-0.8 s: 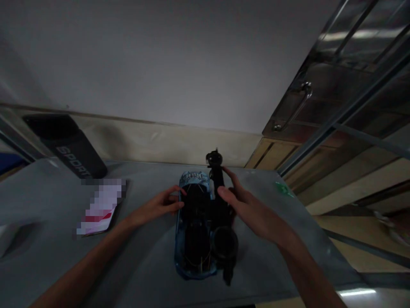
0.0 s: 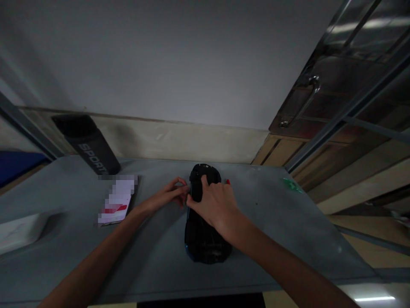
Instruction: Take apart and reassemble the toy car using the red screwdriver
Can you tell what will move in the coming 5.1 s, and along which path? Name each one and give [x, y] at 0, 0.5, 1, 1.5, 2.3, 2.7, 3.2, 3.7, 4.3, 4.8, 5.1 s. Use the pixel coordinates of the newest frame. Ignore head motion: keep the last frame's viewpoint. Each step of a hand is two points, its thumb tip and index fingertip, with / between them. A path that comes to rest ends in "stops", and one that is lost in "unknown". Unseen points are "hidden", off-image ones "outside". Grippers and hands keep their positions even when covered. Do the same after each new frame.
left hand: [190, 190]/[186, 187] [195, 190]/[189, 196] stops
right hand: [188, 194]/[203, 181] [219, 184]/[216, 176] [218, 184]/[217, 177] [221, 184]/[217, 180] [231, 217]/[229, 217] [233, 217]/[228, 218] [232, 218]/[228, 219] [229, 201]/[230, 203] [221, 199]/[222, 201] stops

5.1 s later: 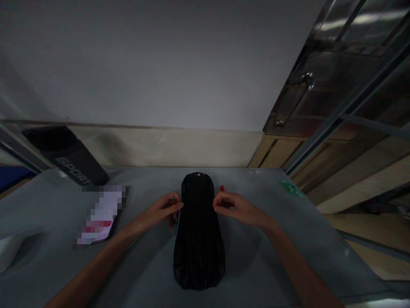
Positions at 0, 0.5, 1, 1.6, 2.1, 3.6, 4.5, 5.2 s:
right hand: [212, 209]/[214, 210] [212, 209]/[214, 209] [212, 209]/[214, 210] [212, 209]/[215, 210] [212, 210]/[213, 207] [245, 212]/[247, 215] [182, 214]/[185, 217] [192, 197]/[192, 200]

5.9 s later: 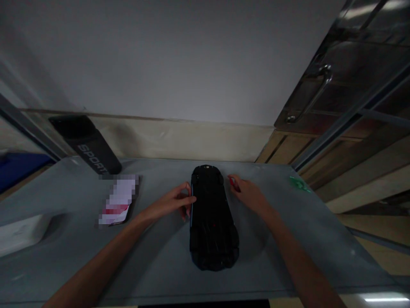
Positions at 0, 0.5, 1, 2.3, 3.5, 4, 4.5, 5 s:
right hand: [232, 187]/[228, 180] [233, 180]/[232, 169] [233, 185]/[233, 177] [231, 184]/[222, 180] [232, 187]/[223, 184] stops

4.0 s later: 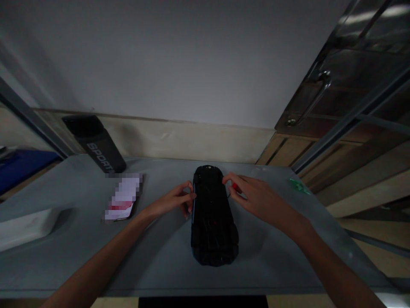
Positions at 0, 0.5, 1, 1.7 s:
red screwdriver: [234, 187] [235, 188] [234, 189] [207, 184]
right hand: [232, 188]/[223, 184] [232, 189]/[222, 182] [234, 191]/[223, 184] [198, 187]/[202, 191]

